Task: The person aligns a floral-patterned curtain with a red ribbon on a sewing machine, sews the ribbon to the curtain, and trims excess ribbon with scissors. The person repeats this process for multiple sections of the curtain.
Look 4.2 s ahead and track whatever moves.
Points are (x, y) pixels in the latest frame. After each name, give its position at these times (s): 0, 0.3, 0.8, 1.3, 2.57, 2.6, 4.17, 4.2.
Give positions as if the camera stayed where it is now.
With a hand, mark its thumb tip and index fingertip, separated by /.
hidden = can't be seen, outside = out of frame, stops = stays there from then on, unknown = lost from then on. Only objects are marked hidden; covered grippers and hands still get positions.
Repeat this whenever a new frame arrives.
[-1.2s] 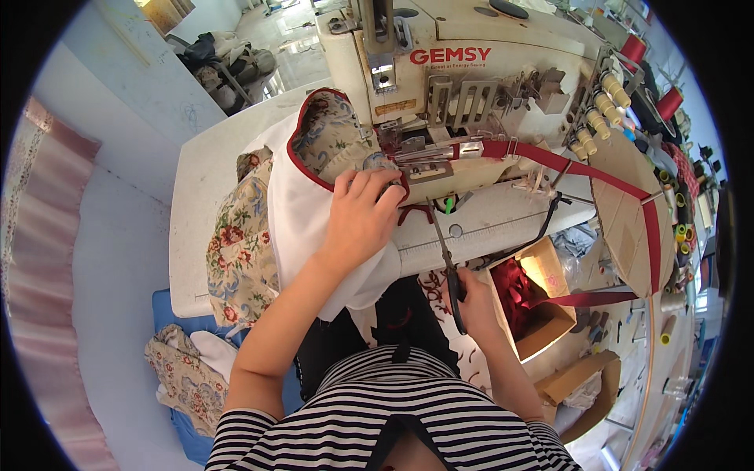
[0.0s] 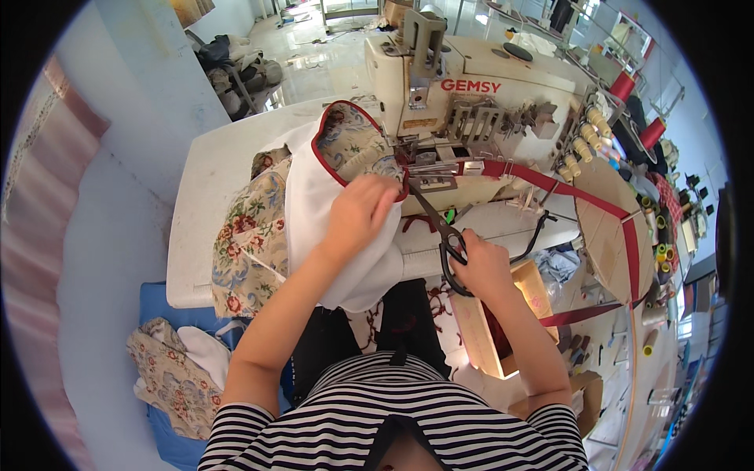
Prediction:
black-handled scissors: (444, 232) (425, 225) (409, 216) (411, 230) (555, 244) (553, 236) (549, 224) (549, 224)
floral fabric piece with white lining: (304, 218) (311, 218) (312, 210) (304, 214) (286, 218) (288, 220) (239, 254) (241, 255)
left hand: (391, 192)/(392, 184) (384, 146)/(374, 139) (371, 122)/(364, 114) (345, 123)/(337, 121) (261, 281)/(251, 247) (261, 276)/(254, 244) (214, 261)/(207, 241) (233, 271)/(228, 247)
right hand: (451, 259)/(465, 246) (432, 255)/(449, 241) (416, 252)/(435, 240) (408, 254)/(403, 265) (551, 254)/(560, 265) (552, 245)/(562, 256) (306, 211)/(279, 195) (301, 202)/(274, 188)

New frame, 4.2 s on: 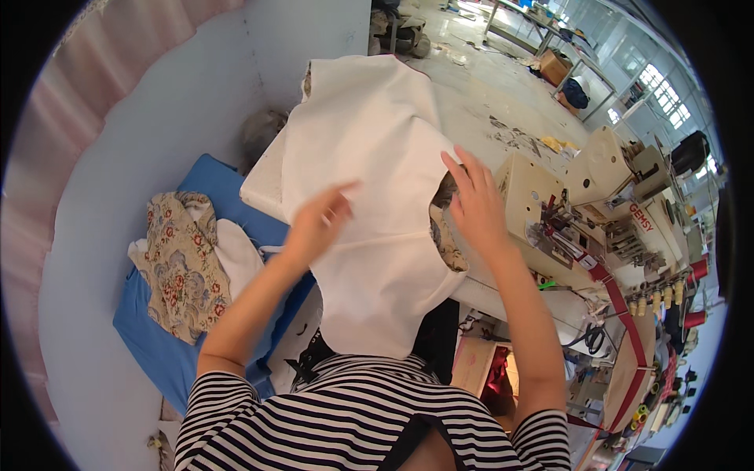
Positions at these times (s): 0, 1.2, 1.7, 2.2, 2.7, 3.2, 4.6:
floral fabric piece with white lining: (368, 200) (447, 209) (453, 206) (453, 200) (442, 200) (440, 199) (446, 209)
left hand: (345, 208)/(355, 183) (435, 173)/(435, 170) (425, 186)/(430, 181) (422, 186)/(426, 184) (419, 186)/(421, 185) (417, 186)/(418, 185) (514, 195)/(516, 192)
right hand: (457, 193)/(446, 165) (579, 263)/(565, 269) outside outside outside outside (487, 279)/(480, 260)

